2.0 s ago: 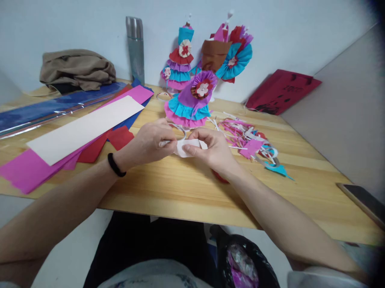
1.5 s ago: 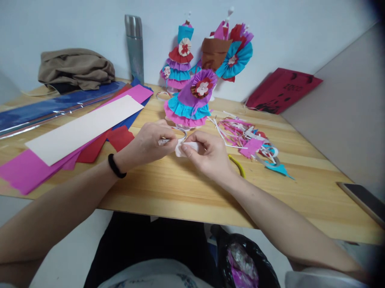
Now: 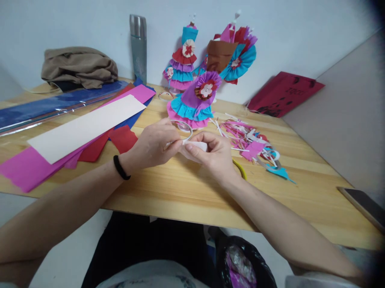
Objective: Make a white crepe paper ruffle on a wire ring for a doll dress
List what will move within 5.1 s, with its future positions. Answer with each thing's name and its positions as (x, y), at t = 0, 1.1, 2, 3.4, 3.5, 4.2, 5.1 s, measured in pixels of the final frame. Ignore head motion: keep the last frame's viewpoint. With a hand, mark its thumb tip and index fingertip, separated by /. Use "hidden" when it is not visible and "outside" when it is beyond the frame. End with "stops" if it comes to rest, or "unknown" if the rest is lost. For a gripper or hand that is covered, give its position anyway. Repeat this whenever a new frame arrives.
white crepe paper ruffle on white ring: (189, 148) (189, 148) (191, 151) (187, 151) (187, 151) (186, 146) (188, 135)
left hand: (181, 140)/(175, 150) (182, 140)/(175, 151) (179, 141)/(173, 154) (180, 142)/(172, 152) (180, 142)/(171, 154) (180, 128)/(183, 119) (190, 148)/(177, 157)
right hand: (185, 146)/(189, 148) (186, 145)/(193, 148) (193, 140)/(197, 144) (185, 145)/(193, 144) (185, 146)/(190, 141) (192, 143)/(195, 143) (197, 135)/(199, 136)

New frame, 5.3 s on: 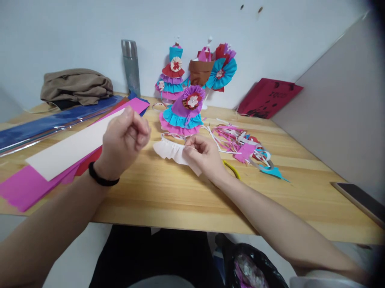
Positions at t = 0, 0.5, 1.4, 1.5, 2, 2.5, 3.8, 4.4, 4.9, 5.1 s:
white crepe paper ruffle on white ring: (175, 152) (178, 162) (178, 155) (178, 153) (179, 156) (179, 157) (179, 161) (178, 160) (179, 153) (178, 155)
left hand: (147, 114)/(151, 137) (171, 157)/(164, 168) (163, 153)/(162, 159) (163, 151)/(162, 158) (166, 152)/(161, 163) (167, 153)/(161, 163) (170, 156)/(166, 165) (172, 153)/(170, 163) (170, 150)/(164, 160) (169, 149)/(163, 160)
right hand: (185, 149)/(187, 150) (178, 158)/(179, 159) (176, 164)/(172, 137) (177, 160)/(175, 136) (182, 153)/(185, 154) (178, 154)/(181, 156) (178, 159)/(181, 156) (179, 158)/(178, 151) (177, 157)/(179, 141) (180, 152)/(183, 151)

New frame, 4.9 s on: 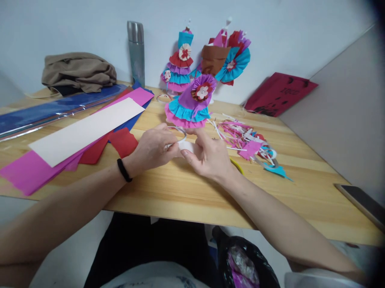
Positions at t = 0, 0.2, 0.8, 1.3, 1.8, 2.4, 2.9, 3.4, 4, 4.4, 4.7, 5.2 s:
white crepe paper ruffle on white ring: (184, 146) (183, 148) (183, 151) (183, 152) (184, 152) (185, 155) (186, 131) (185, 133) (182, 150) (183, 154) (183, 154) (184, 148)
left hand: (176, 143)/(169, 153) (174, 142)/(167, 152) (176, 144)/(170, 155) (177, 145)/(169, 155) (178, 147)/(173, 157) (182, 148)/(179, 152) (180, 128)/(179, 137) (182, 148)/(177, 154) (188, 146)/(183, 143) (181, 140)/(176, 153) (177, 145)/(170, 155) (177, 144)/(170, 151)
right hand: (183, 150)/(185, 134) (186, 145)/(189, 145) (186, 148)/(186, 152) (185, 147)/(188, 150) (182, 148)/(192, 148) (185, 150)/(188, 149) (196, 134)/(200, 134) (196, 135)/(200, 135) (186, 146)/(189, 146) (183, 148)/(187, 149) (183, 150)/(185, 148) (182, 153)/(179, 129)

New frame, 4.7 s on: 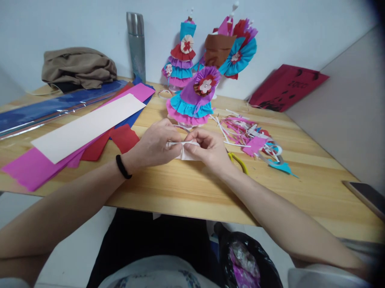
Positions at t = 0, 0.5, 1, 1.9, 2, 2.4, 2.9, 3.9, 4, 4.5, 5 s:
white crepe paper ruffle on white ring: (185, 150) (186, 144) (186, 145) (187, 144) (187, 144) (186, 143) (186, 142) (182, 152) (182, 152) (184, 147) (185, 142)
left hand: (179, 141)/(171, 152) (178, 140)/(172, 147) (178, 143)/(173, 149) (179, 138)/(173, 149) (179, 138)/(173, 148) (179, 138)/(173, 148) (180, 138)/(175, 148) (182, 145)/(187, 145) (184, 144)/(186, 147) (185, 144)/(180, 152) (178, 140)/(173, 148)
right hand: (185, 146)/(187, 145) (184, 150)/(180, 124) (179, 148)/(183, 119) (188, 142)/(192, 144) (188, 144)/(190, 146) (188, 143)/(189, 147) (190, 141)/(192, 145) (190, 148)/(190, 149) (191, 148)/(190, 149) (188, 147)/(186, 149) (185, 146)/(183, 134)

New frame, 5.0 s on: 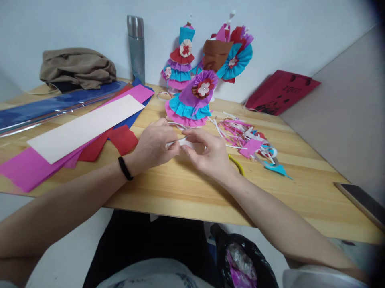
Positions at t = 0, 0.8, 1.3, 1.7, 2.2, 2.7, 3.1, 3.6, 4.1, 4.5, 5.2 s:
white crepe paper ruffle on white ring: (183, 143) (182, 143) (183, 143) (178, 136) (177, 137) (179, 136) (180, 137) (181, 136) (181, 137) (185, 138) (186, 137)
left hand: (177, 141)/(171, 149) (177, 139)/(175, 147) (175, 139)/(174, 148) (174, 130)/(174, 138) (178, 129)/(174, 139) (179, 131)/(176, 139) (179, 132)/(177, 140) (179, 132)/(175, 141) (178, 131)/(176, 140) (180, 136)/(179, 145) (179, 132)/(178, 137)
right hand: (184, 147)/(181, 135) (185, 145)/(185, 147) (185, 144)/(190, 145) (199, 129)/(199, 128) (185, 137)/(184, 145) (189, 136)/(185, 146) (187, 139)/(185, 144) (180, 143)/(180, 147) (185, 145)/(184, 150) (188, 139)/(191, 136) (214, 118)/(201, 126)

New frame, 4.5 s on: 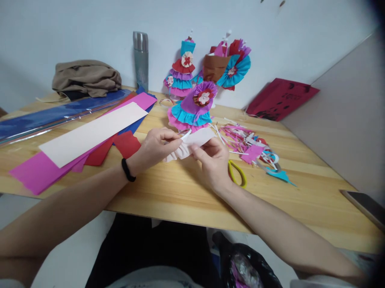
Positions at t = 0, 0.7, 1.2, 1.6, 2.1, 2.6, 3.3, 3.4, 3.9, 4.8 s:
left hand: (183, 142)/(181, 151) (181, 139)/(180, 143) (180, 143)/(176, 149) (180, 143)/(173, 152) (183, 145)/(178, 151) (185, 146)/(178, 155) (187, 149)/(183, 152) (186, 148)/(180, 154) (179, 143)/(177, 152) (181, 144)/(175, 152)
right hand: (190, 145)/(192, 142) (214, 125)/(203, 133) (188, 146)/(190, 151) (186, 149)/(186, 154) (189, 147)/(189, 151) (188, 147)/(189, 141) (188, 150)/(187, 152) (186, 150)/(186, 150) (183, 154)/(182, 132) (187, 148)/(188, 151)

